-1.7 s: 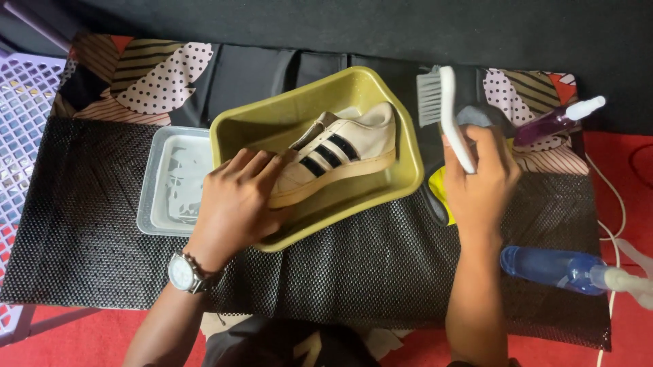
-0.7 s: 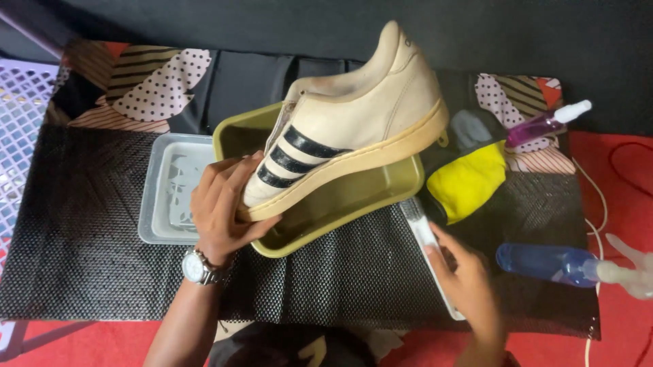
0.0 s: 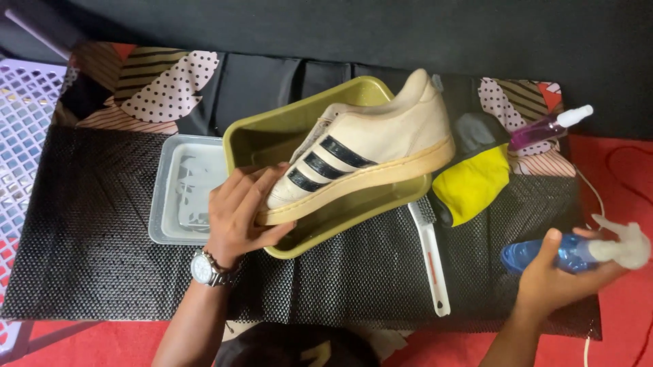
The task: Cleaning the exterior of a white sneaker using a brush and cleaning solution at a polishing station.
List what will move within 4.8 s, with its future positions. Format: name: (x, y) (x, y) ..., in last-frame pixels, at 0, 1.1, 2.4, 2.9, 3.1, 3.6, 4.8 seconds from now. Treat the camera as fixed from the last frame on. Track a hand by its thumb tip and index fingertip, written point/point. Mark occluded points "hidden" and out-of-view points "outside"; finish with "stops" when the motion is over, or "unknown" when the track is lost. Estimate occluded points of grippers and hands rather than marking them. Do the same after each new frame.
white sneaker with black stripes: (355, 153) (338, 152) (328, 144) (330, 152) stops
white scrub brush: (430, 253) (430, 253) (430, 253) (428, 256) (482, 229) (414, 167) (412, 165)
blue spray bottle: (566, 254) (466, 143) (560, 264) (573, 264) stops
left hand: (296, 218)/(275, 171) (296, 213)/(280, 167) (296, 202)/(265, 163) (303, 206)/(272, 166) (303, 207)/(271, 168) (311, 210)/(283, 167) (305, 201)/(292, 171)
right hand: (561, 231)/(634, 232) (447, 159)/(433, 132) (580, 239)/(614, 240) (418, 261)/(433, 228) (487, 254)/(480, 235) (422, 183)/(416, 144) (422, 183)/(409, 150)

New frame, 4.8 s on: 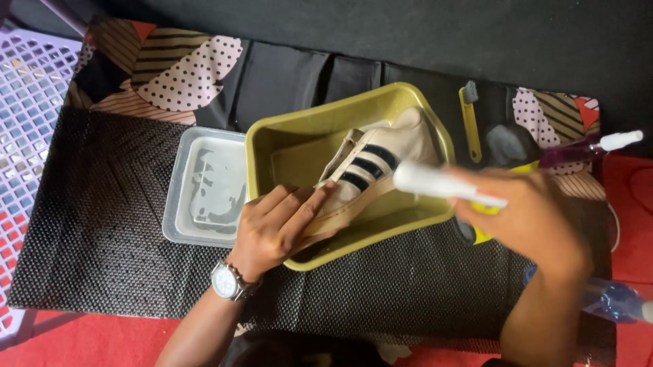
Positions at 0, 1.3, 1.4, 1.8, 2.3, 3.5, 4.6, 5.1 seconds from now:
white sneaker with black stripes: (367, 171) (367, 149) (376, 144) (376, 122) (372, 132) (382, 144) stops
white scrub brush: (452, 188) (494, 143) (485, 173) (487, 146) (502, 138) (449, 146) (459, 134) (453, 161)
left hand: (334, 216)/(324, 184) (332, 213)/(303, 174) (339, 204)/(309, 169) (340, 188)/(331, 139) (321, 204)/(337, 121) (330, 211)/(341, 144) (345, 192)/(331, 143) (354, 203)/(329, 142)
right hand: (457, 204)/(447, 168) (490, 165)/(492, 120) (475, 188)/(462, 142) (480, 160)/(468, 115) (495, 161)/(481, 106) (449, 179)/(453, 155) (461, 180)/(464, 145) (453, 197)/(451, 178)

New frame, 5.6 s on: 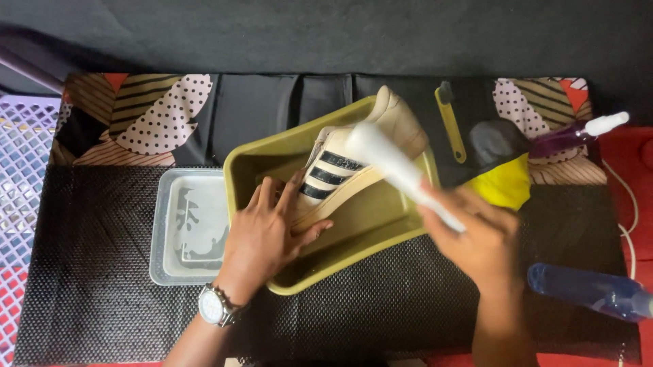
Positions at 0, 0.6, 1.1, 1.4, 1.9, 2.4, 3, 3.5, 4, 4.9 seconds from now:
white scrub brush: (403, 174) (372, 195) (372, 199) (359, 209) (359, 179) (389, 175) (404, 165) (423, 156) (429, 153) (415, 166)
left hand: (328, 228)/(297, 168) (331, 226)/(283, 179) (335, 229)/(284, 196) (335, 230)/(285, 200) (332, 231)/(285, 202) (327, 229)/(295, 186) (320, 218)/(287, 172) (316, 231)/(292, 180) (313, 236)/(293, 181) (313, 238)/(290, 187)
right hand: (427, 203)/(424, 185) (403, 215)/(391, 200) (404, 228)/(398, 208) (387, 239)/(381, 221) (386, 215)/(383, 198) (412, 203)/(412, 186) (426, 193)/(424, 173) (434, 183)/(436, 167) (445, 180)/(445, 165) (438, 189)/(434, 174)

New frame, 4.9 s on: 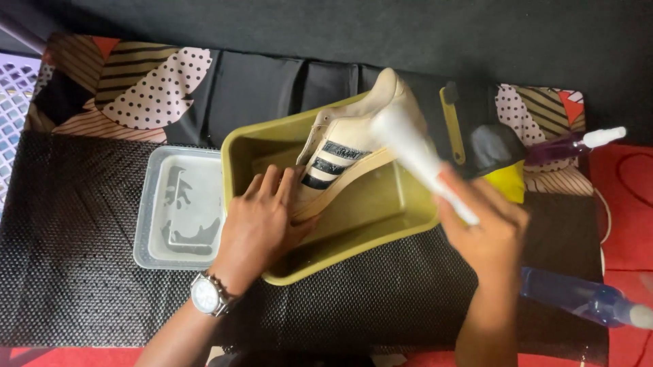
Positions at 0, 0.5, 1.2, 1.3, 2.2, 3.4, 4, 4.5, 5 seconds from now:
white scrub brush: (422, 163) (442, 150) (412, 169) (444, 147) (434, 153) (397, 182) (387, 179) (371, 172) (370, 154)
right hand: (444, 189)/(443, 173) (449, 180)/(456, 162) (430, 192)/(430, 174) (452, 177)/(456, 155) (445, 184)/(448, 163) (421, 205)/(413, 188) (412, 204)/(406, 181) (396, 208)/(392, 186) (386, 195)/(388, 168)

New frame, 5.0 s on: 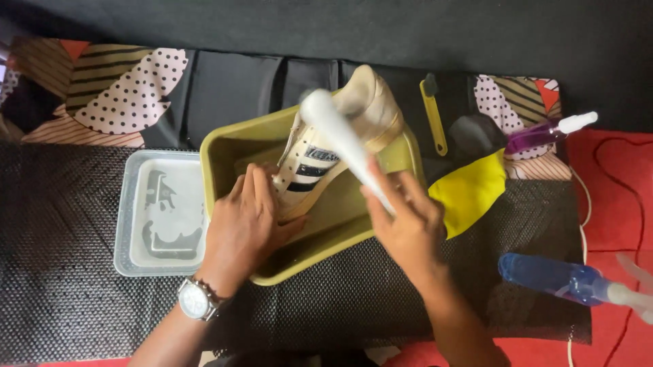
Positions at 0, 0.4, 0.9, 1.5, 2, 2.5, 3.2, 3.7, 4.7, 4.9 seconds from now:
white scrub brush: (349, 148) (353, 162) (347, 183) (366, 164) (373, 165) (372, 172) (380, 151) (379, 152) (408, 136) (403, 133)
left hand: (302, 224)/(270, 179) (304, 225)/(271, 178) (305, 222)/(274, 172) (300, 218)/(276, 169) (299, 217)/(277, 167) (297, 219)/(279, 171) (299, 217)/(280, 170) (300, 218)/(278, 173) (301, 218)/(271, 171) (301, 221)/(266, 171)
right hand: (368, 188)/(367, 161) (376, 195)/(371, 173) (380, 206)/(363, 189) (392, 191)/(383, 172) (396, 193)/(388, 171) (394, 196)/(385, 174) (400, 182)/(395, 164) (397, 182)/(395, 165) (420, 169)/(423, 141) (416, 167)/(419, 141)

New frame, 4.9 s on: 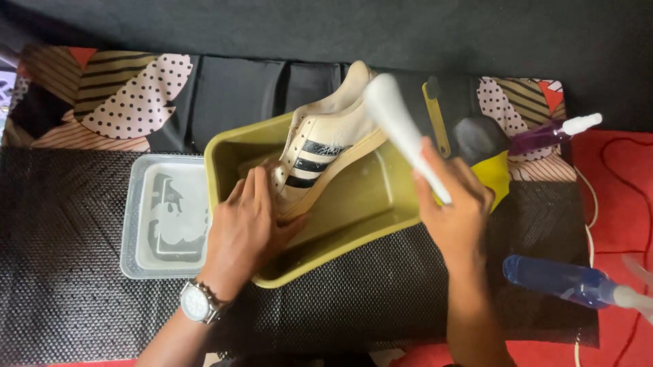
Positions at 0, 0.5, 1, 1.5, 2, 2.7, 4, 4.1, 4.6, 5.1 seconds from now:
white scrub brush: (407, 138) (347, 177) (320, 175) (325, 182) (362, 177) (403, 149) (364, 181) (390, 153) (366, 171) (312, 181)
left hand: (305, 224)/(270, 174) (307, 222)/(271, 174) (304, 220)/(268, 180) (308, 221)/(270, 183) (307, 221)/(275, 176) (306, 223)/(275, 175) (306, 223)/(272, 175) (306, 224)/(269, 176) (305, 226)/(274, 174) (303, 226)/(279, 185)
right hand: (420, 171)/(422, 145) (371, 204)/(368, 185) (355, 209)/(350, 191) (357, 209)/(347, 190) (389, 201)/(380, 182) (416, 178)/(416, 156) (388, 197)/(377, 185) (410, 183)/(405, 162) (394, 197)/(386, 178) (352, 216)/(336, 194)

